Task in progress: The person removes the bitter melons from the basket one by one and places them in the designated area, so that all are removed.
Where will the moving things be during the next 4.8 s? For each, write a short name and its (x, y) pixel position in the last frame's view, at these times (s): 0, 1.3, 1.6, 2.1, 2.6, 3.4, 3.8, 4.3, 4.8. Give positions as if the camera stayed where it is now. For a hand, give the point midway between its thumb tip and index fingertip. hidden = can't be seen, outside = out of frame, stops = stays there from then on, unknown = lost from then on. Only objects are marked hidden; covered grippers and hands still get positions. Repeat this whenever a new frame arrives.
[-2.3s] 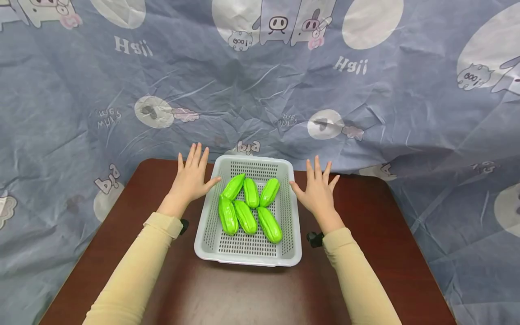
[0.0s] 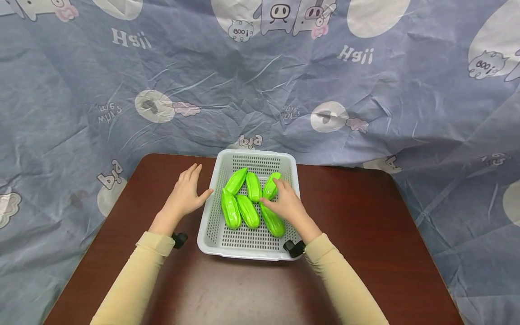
green bitter melon: (272, 220) (272, 220) (272, 220) (272, 221) (272, 209) (301, 180) (319, 185) (320, 198) (316, 205)
left hand: (211, 177) (216, 194) (217, 195) stops
right hand: (273, 188) (275, 211) (276, 214) (276, 215) (278, 203) (310, 173) (328, 177) (330, 192) (325, 199)

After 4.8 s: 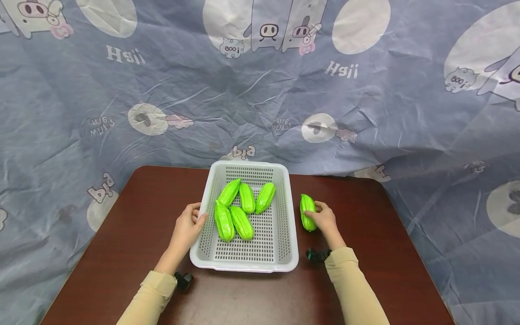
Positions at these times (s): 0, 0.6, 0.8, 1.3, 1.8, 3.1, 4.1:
right hand: (317, 207) (316, 210) (316, 210) (318, 202) (309, 181) (252, 197) (246, 221)

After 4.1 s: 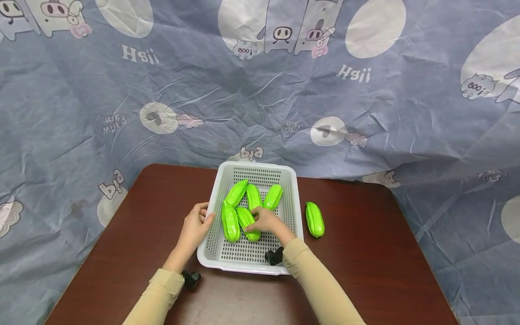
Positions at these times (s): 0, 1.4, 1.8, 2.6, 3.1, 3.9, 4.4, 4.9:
green bitter melon: (248, 224) (264, 199) (287, 188) (327, 195) (334, 209) (331, 220) stops
right hand: (254, 222) (270, 198) (294, 186) (335, 194) (342, 206) (340, 219) unknown

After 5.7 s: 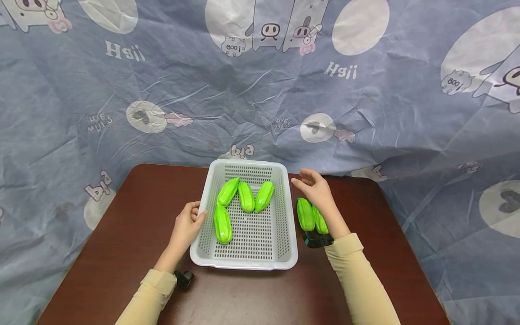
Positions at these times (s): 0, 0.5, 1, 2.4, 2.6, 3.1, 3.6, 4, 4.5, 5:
green bitter melon: (223, 224) (223, 224) (223, 224) (223, 226) (223, 226) (226, 222) (235, 203) (251, 184) (290, 179) (321, 189)
right hand: (303, 175) (264, 179) (245, 187) (226, 222) (226, 222) (231, 217) (241, 199) (259, 181) (298, 175) (332, 185)

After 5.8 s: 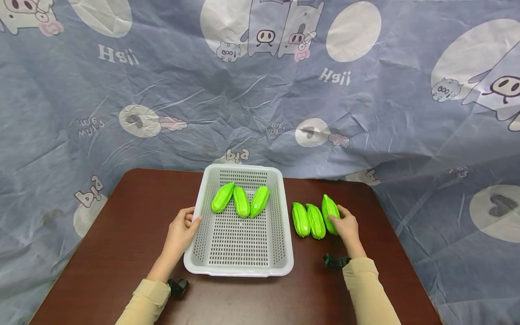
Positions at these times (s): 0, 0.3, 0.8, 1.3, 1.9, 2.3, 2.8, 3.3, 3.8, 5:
right hand: (341, 211) (340, 216) (338, 218) (338, 218) (338, 202) (317, 179) (291, 171) (273, 178) (265, 187) (266, 198)

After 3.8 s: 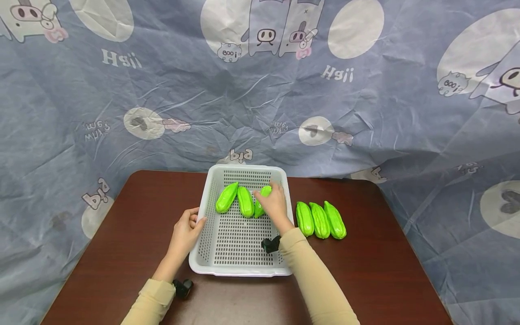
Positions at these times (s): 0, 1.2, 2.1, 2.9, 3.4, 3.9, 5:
green bitter melon: (262, 200) (263, 199) (263, 194) (283, 181) (305, 186) (314, 211) (312, 255)
right hand: (268, 187) (270, 198) (270, 195) (292, 181) (316, 189) (325, 213) (322, 257)

